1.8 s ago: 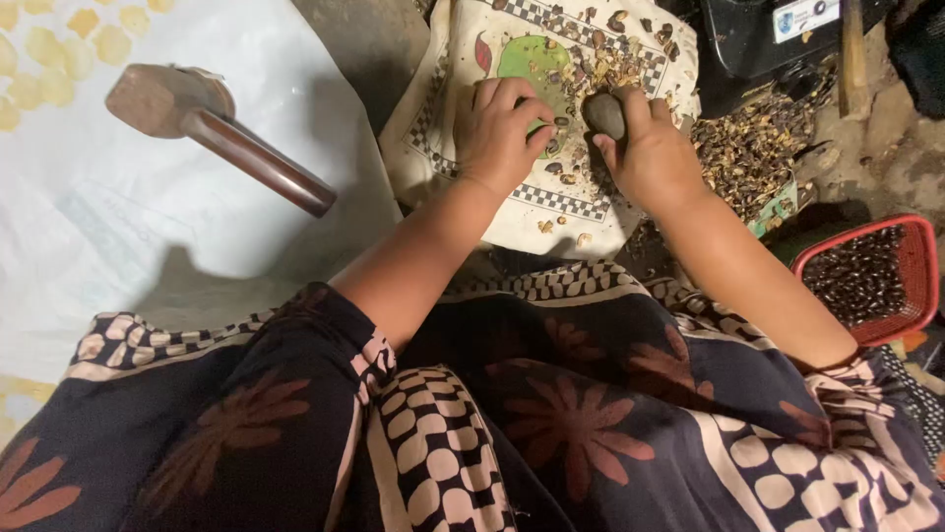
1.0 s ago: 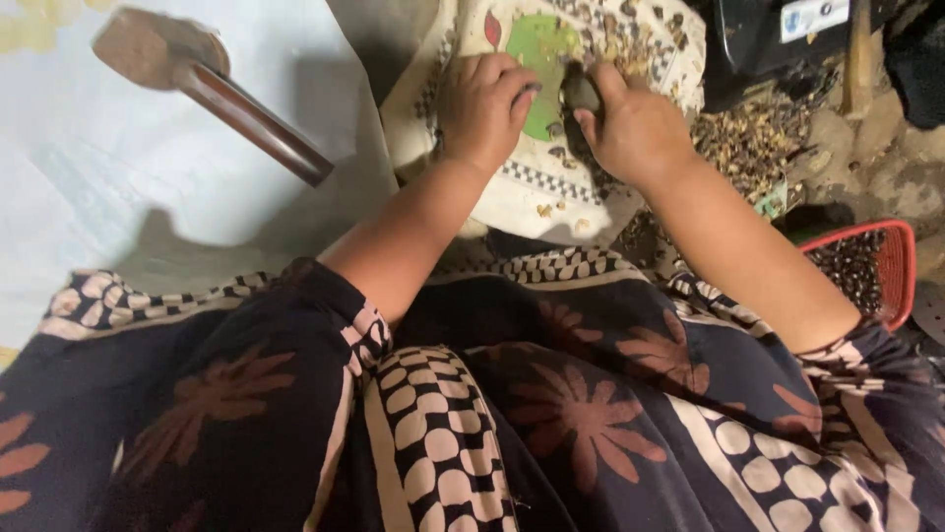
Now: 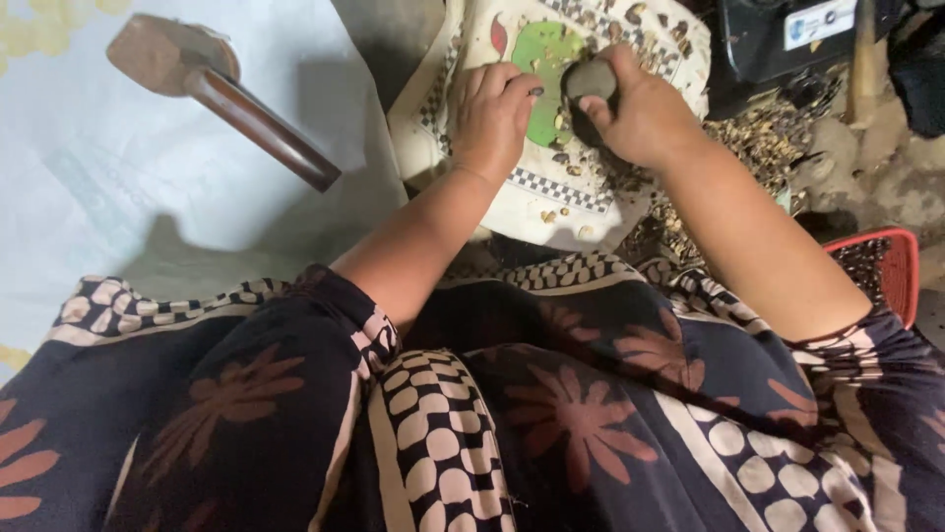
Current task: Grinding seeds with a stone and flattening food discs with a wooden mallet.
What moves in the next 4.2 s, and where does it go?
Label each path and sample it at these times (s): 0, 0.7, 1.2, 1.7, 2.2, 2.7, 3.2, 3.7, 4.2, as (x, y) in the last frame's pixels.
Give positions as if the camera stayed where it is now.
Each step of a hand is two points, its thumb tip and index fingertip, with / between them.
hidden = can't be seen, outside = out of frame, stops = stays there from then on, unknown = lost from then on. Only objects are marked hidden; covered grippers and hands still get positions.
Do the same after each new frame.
round grey stone: (589, 83) (557, 86) (576, 106) (570, 73) (577, 93) (575, 72) (577, 72) (566, 80) (528, 90)
left hand: (530, 98)/(539, 85) (518, 113)/(523, 83) (549, 96)/(545, 83) (515, 98)/(529, 72) (542, 99)/(541, 86) (528, 93)/(527, 77) (533, 100)/(525, 56) (511, 88)/(516, 71) (501, 106)/(502, 74)
right hand: (587, 108)/(599, 67) (567, 109)/(566, 62) (574, 133)/(586, 94) (560, 92)/(587, 36) (576, 116)/(589, 74) (566, 96)/(588, 58) (571, 90)/(603, 33) (562, 103)/(580, 78) (530, 107)/(541, 72)

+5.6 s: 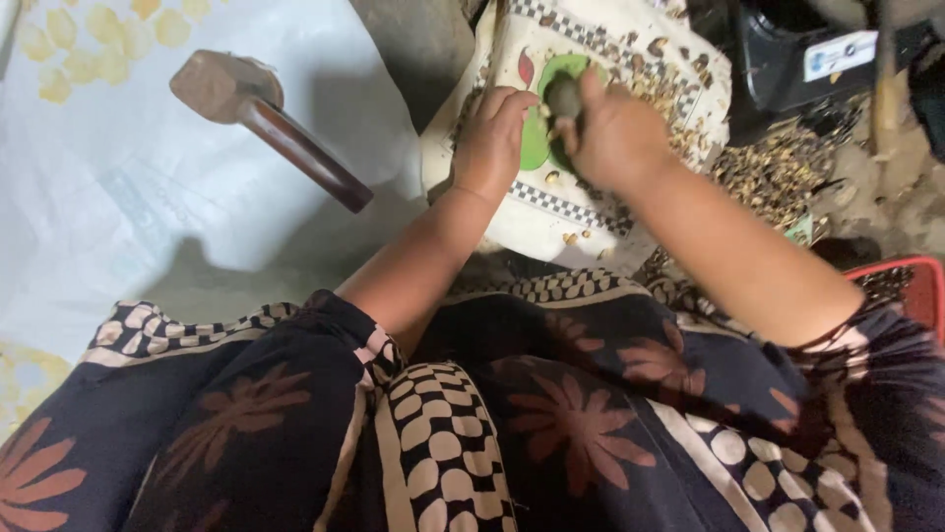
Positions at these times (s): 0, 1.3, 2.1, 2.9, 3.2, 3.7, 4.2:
round grey stone: (564, 98) (617, 71) (632, 87) stops
left hand: (520, 115)/(536, 102) (541, 124)/(539, 90) (540, 109)/(519, 133) (552, 139)/(558, 150) (564, 147)/(546, 152) (574, 180)/(556, 183) (532, 118)/(539, 130)
right hand: (565, 125)/(580, 93) (623, 107)/(618, 45) (615, 169)/(604, 179) (599, 164)/(587, 155) (628, 159)/(628, 159) (601, 173)/(594, 176) (586, 151)/(590, 156)

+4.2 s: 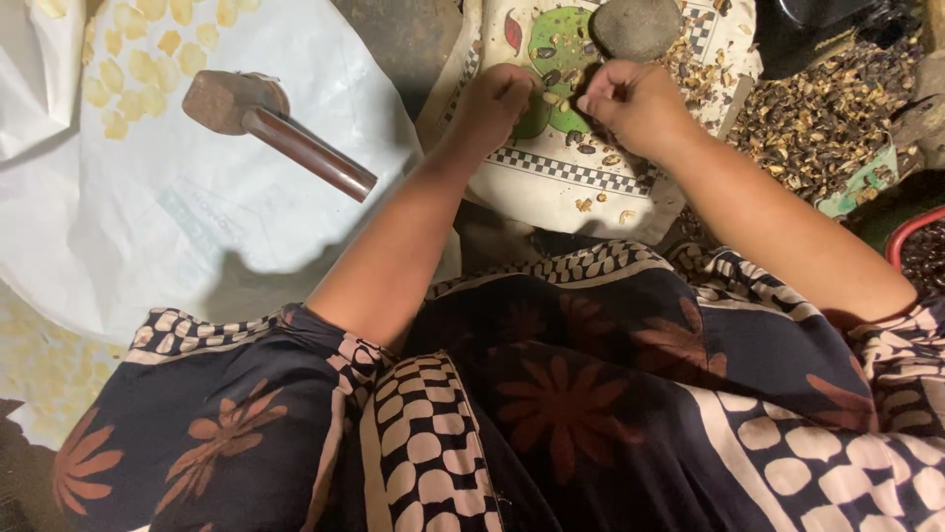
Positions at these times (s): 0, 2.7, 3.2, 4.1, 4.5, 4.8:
wooden-handled mallet: (272, 129) outside outside outside (220, 15) (63, 12)
left hand: (524, 81)/(536, 93) (282, 43)/(273, 41) (242, 75)/(223, 66) (224, 89)/(200, 77) (231, 71)/(213, 71) (227, 49)/(215, 53)
right hand: (583, 105)/(586, 109) (385, 35)/outside outside (246, 18)/(267, 5) (216, 34)/(235, 23) outside

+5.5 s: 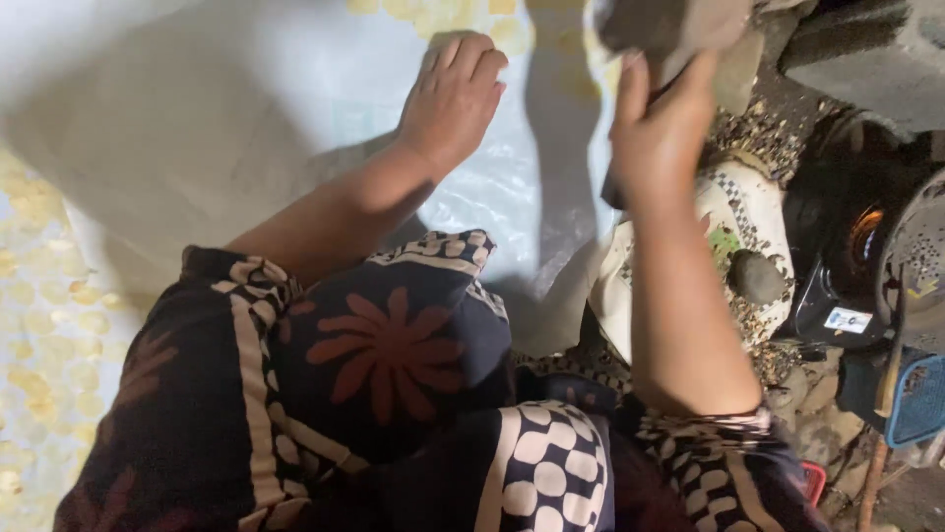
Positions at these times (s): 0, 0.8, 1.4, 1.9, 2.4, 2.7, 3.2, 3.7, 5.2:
wooden-handled mallet: (664, 59) (615, 81) (563, 85) (558, 80) (533, 82) (519, 83) (509, 80) (604, 77) (457, 62)
left hand: (504, 84)/(499, 50) (496, 77)/(489, 72) (477, 91)/(478, 62) (457, 74)/(459, 67) (492, 77)/(473, 71) (433, 76)/(415, 71) (409, 65)/(409, 60) (456, 68)/(447, 62) (341, 73)/(362, 65)
right hand: (630, 61)/(663, 37) (597, 93)/(617, 96) (544, 111)/(578, 94) (546, 98)/(577, 80) unknown

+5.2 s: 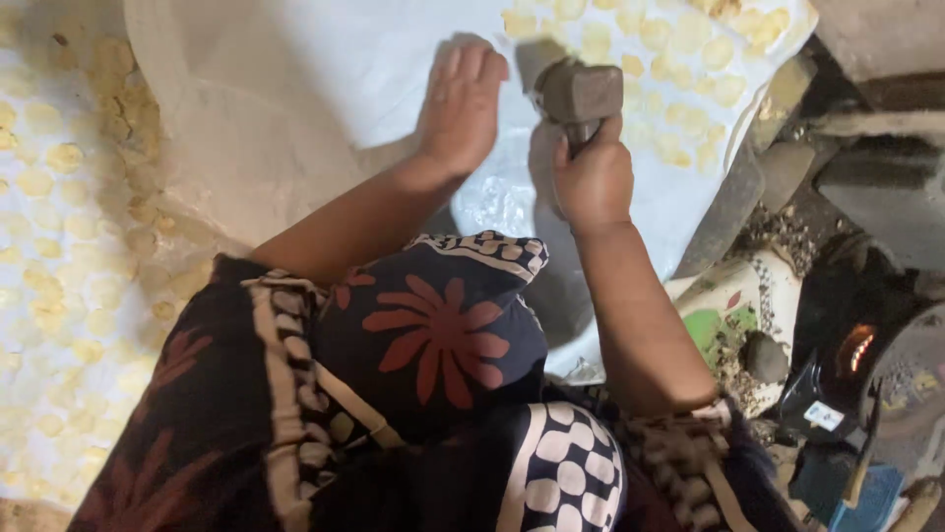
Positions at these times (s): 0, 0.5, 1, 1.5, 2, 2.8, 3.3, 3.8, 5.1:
wooden-handled mallet: (580, 115) (635, 87) (659, 55) (532, 88) (537, 89) (599, 236) stops
wooden-handled spatula: (867, 440) (867, 440) (867, 440) (867, 440) (867, 440) (867, 440) (882, 444) (893, 471) (913, 488)
left hand: (486, 97)/(507, 96) (474, 112)/(478, 91) (489, 93)/(511, 56) (441, 95)/(446, 31) (433, 101)/(445, 48) (446, 84)/(449, 53) (348, 278)/(405, 282) unknown
right hand: (567, 139)/(583, 153) (593, 108)/(625, 111) (638, 80)/(636, 100) (521, 113)/(551, 110) (530, 106)/(558, 103) (632, 290)/(653, 255) (881, 471)/(887, 480) (865, 493)/(897, 485) (888, 508)/(916, 500)

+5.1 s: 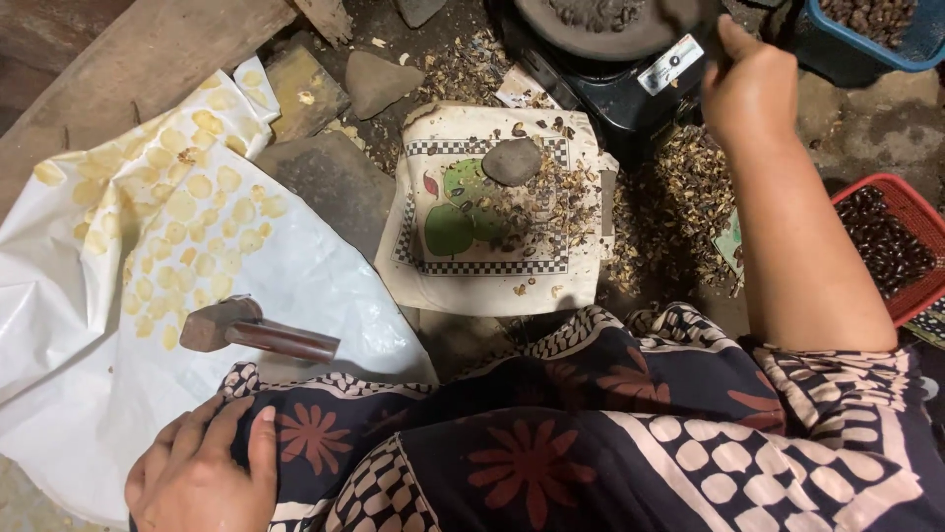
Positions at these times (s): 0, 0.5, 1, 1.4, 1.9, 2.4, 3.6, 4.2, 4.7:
round grey stone: (511, 160) (511, 160) (511, 160) (511, 160) (511, 160) (508, 160) (763, 180) (559, 223) (515, 234)
apple-print cloth with checkered border: (490, 210) (490, 210) (490, 210) (490, 210) (490, 210) (490, 210) (637, 194) (484, 197) (485, 199)
wooden-handled spatula: (712, 18) (666, 26) (687, 28) (672, 34) (721, 40) (663, 85) hidden hidden hidden
left hand: (261, 411)/(244, 396) (256, 416)/(238, 400) (255, 419)/(237, 402) (262, 415)/(243, 398) (264, 417)/(246, 393) (368, 211)/(364, 203) (640, 116)/(610, 100) (391, 151)/(366, 130) (472, 218)/(472, 230)
right hand: (719, 67)/(723, 24) (678, 74)/(683, 43) (701, 69)/(705, 32) (706, 94)/(702, 52) (722, 56)/(720, 36) (512, 168)/(499, 128) (778, 182)/(802, 143) (563, 247)/(544, 213) (615, 118)/(625, 96)

